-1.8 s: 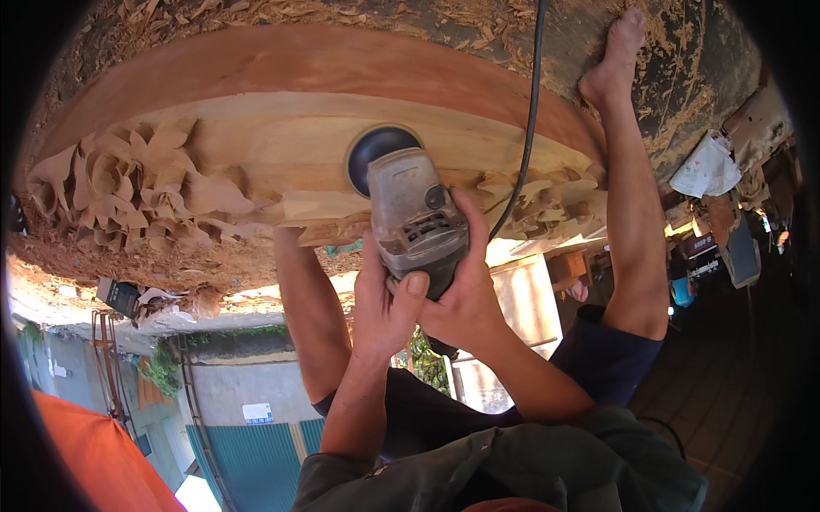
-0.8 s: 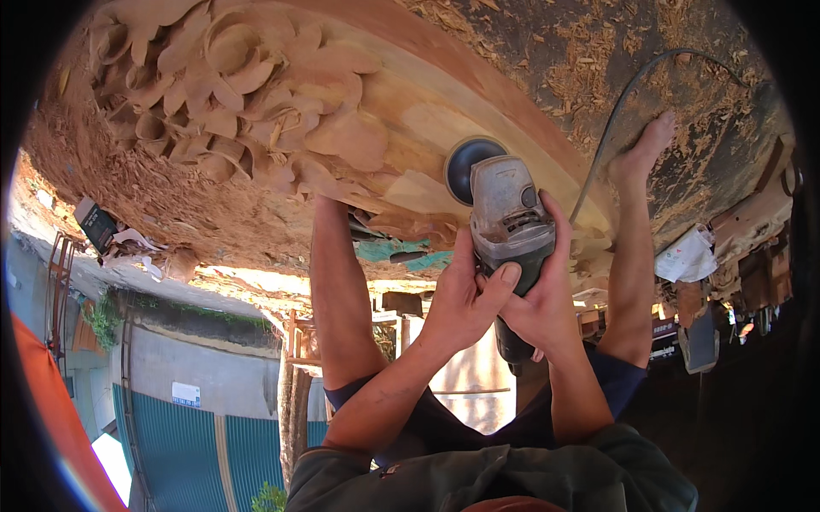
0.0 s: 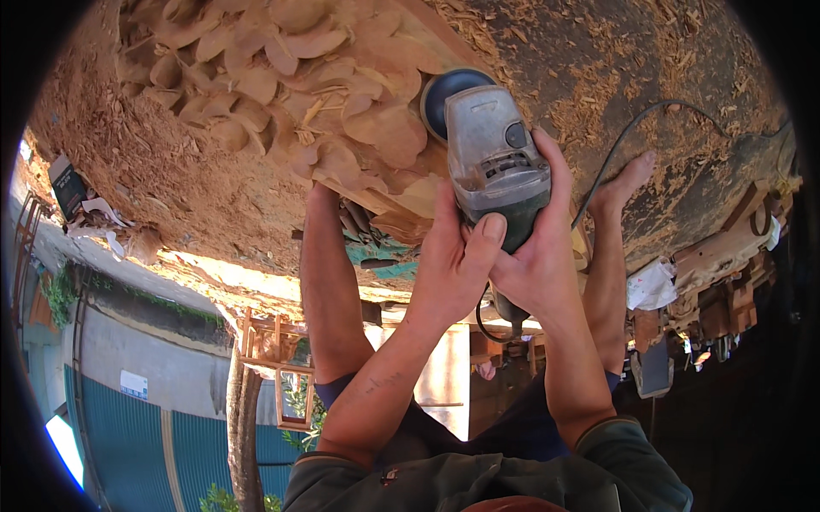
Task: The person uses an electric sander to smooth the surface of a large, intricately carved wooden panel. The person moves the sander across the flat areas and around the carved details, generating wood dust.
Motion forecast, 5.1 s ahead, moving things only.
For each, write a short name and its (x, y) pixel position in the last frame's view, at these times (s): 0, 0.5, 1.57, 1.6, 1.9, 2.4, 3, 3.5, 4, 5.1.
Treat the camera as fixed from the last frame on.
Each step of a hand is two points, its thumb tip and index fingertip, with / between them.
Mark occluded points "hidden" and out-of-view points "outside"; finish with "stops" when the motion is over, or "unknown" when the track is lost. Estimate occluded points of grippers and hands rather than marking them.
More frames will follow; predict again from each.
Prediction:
gray and green corded disc sander: (498, 173) (524, 210) (504, 200) (503, 198) (512, 219) (499, 208) (496, 215) (489, 233) (472, 218) (470, 210)
left hand: (495, 213)/(474, 168) (521, 246)/(504, 210) (514, 245)/(489, 212) (513, 244)/(488, 212) (523, 259)/(497, 237) (511, 250)/(478, 228) (500, 251)/(477, 221) (505, 278)/(464, 227) (495, 269)/(448, 217) (508, 257)/(449, 210)
right hand: (466, 227)/(534, 133) (495, 254)/(557, 177) (482, 259)/(542, 161) (481, 259)/(540, 160) (487, 275)/(546, 186) (476, 262)/(536, 174) (470, 271)/(530, 186) (466, 293)/(523, 204) (455, 291)/(502, 189) (452, 290)/(500, 190)

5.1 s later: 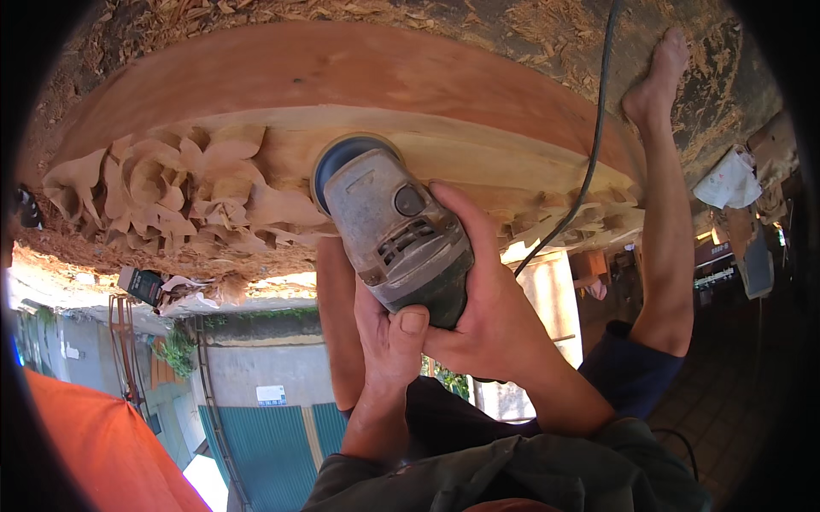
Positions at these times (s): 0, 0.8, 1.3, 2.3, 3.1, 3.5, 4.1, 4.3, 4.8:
gray and green corded disc sander: (402, 241) (475, 237) (509, 245) (496, 241) hidden hidden hidden hidden (618, 111)
left hand: (424, 313)/(401, 230) (501, 298)/(461, 230) (515, 297)/(478, 242) (502, 281)/(463, 238) unknown
right hand: (404, 334)/(445, 189) (468, 313)/(519, 201) (477, 313)/(540, 211) (457, 291)/(529, 203) unknown

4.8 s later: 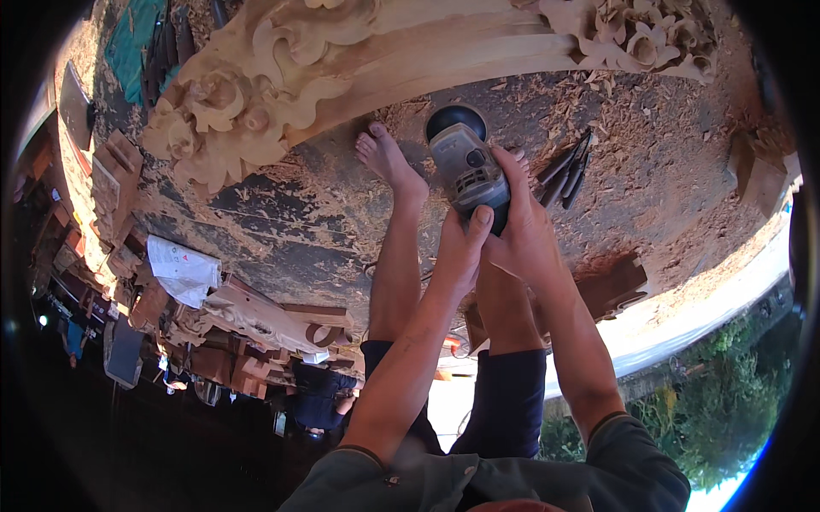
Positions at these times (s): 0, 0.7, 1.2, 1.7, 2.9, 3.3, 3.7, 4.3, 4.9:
gray and green corded disc sander: (470, 175) (391, 154) (535, 132) (367, 157) (536, 122) (451, 134) (558, 119) (575, 123) (620, 279)
left hand: (479, 208)/(484, 182) (385, 174)/(411, 142) (377, 125)/(371, 125) (356, 175)/(386, 137) (556, 137)/(531, 125) (475, 128)/(464, 119) (576, 136)/(552, 113) (593, 145)/(565, 127) (486, 314)/(473, 290)
right hand: (475, 220)/(500, 149) (407, 192)/(409, 123) (495, 167)/(538, 102) (388, 192)/(380, 127) (526, 160)/(556, 91) (469, 178)/(484, 106) (553, 154)/(577, 91) (567, 161)/(599, 107) (601, 312)/(652, 255)

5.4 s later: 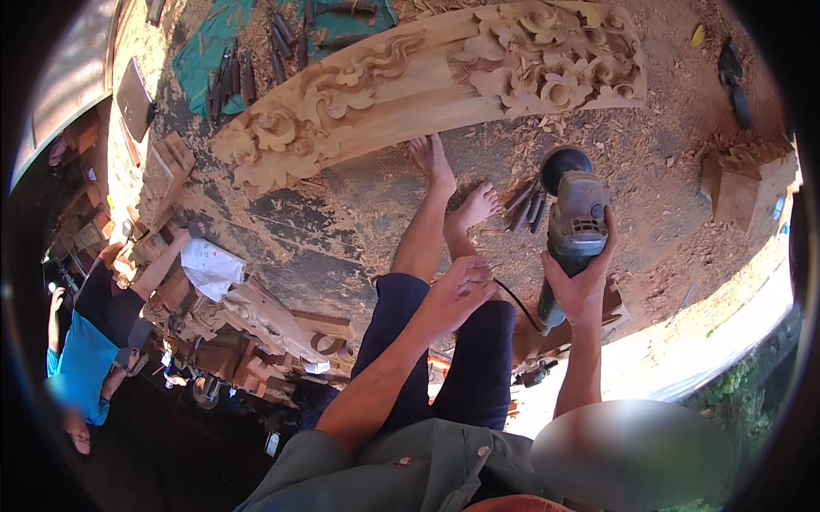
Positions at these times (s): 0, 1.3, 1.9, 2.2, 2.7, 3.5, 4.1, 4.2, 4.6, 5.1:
gray and green corded disc sander: (575, 228) (495, 125) (467, 135) (466, 129) (467, 133) (494, 117) (504, 139) (501, 129) (501, 134) (520, 151)
left hand: (489, 285)/(485, 262) (515, 146)/(495, 133) (492, 150)/(474, 140) (488, 136)/(483, 138) (493, 146)/(474, 138) (511, 142)/(485, 118) (525, 165)/(495, 142) (521, 157)/(492, 133) (518, 165)/(495, 135) (540, 175)/(515, 156)
right hand: (548, 255)/(603, 207) (487, 157)/(519, 110) (474, 166)/(494, 115) (473, 158)/(494, 110) (475, 168)/(495, 112) (469, 147)/(522, 108) (488, 174)/(524, 125) (484, 165)/(523, 120) (488, 162)/(523, 122) (506, 180)/(540, 139)

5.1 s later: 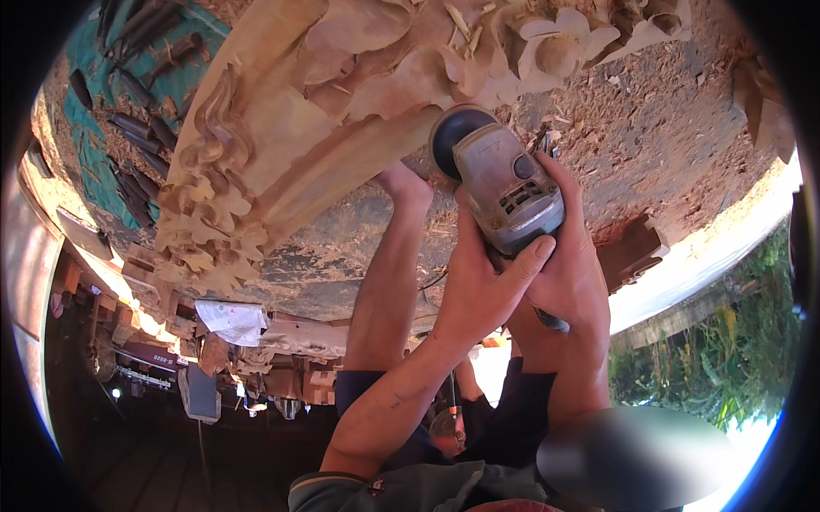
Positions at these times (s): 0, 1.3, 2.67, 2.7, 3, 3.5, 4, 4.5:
gray and green corded disc sander: (506, 188) (427, 189) (414, 209) (409, 210) (443, 174) (466, 182) (452, 200) (413, 184)
left hand: (548, 242)/(499, 192) (472, 234)/(415, 191) (469, 247)/(414, 199) (468, 251)/(412, 201) (486, 239)/(435, 181) (506, 241)/(460, 188) (505, 249)/(460, 181) (463, 235)/(436, 186)
right hand: (491, 252)/(539, 152) (415, 251)/(463, 152) (414, 256)/(462, 162) (417, 258)/(460, 162) (438, 242)/(480, 140) (462, 247)/(500, 142) (447, 249)/(489, 156) (429, 243)/(452, 154)

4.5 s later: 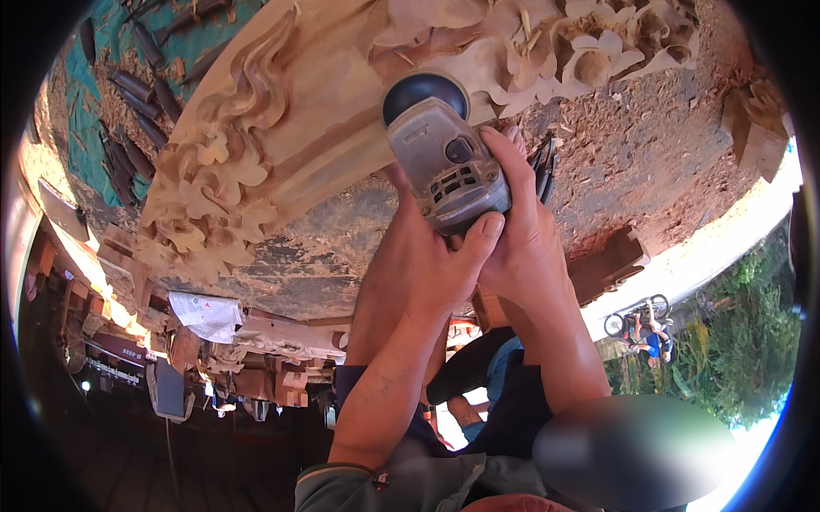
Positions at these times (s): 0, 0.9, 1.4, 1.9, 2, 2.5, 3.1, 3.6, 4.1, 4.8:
gray and green corded disc sander: (447, 168) (468, 149) (458, 138) (469, 156) (466, 144) (472, 158) (477, 146) (473, 141) (469, 142) (482, 161)
left hand: (495, 220)/(461, 174) (517, 202)/(449, 149) (509, 191)/(440, 135) (526, 208)/(445, 155) (520, 202)/(445, 145) (534, 205)/(453, 156) (529, 199)/(462, 141) (527, 202)/(450, 145) (525, 197)/(449, 143) (530, 207)/(493, 170)
right hand: (459, 227)/(495, 140) (451, 213)/(524, 120) (447, 202)/(514, 114) (461, 228)/(520, 121) (460, 214)/(521, 115) (473, 229)/(517, 122) (466, 214)/(527, 116) (466, 217)/(531, 110) (462, 212)/(521, 109) (492, 218)/(530, 126)

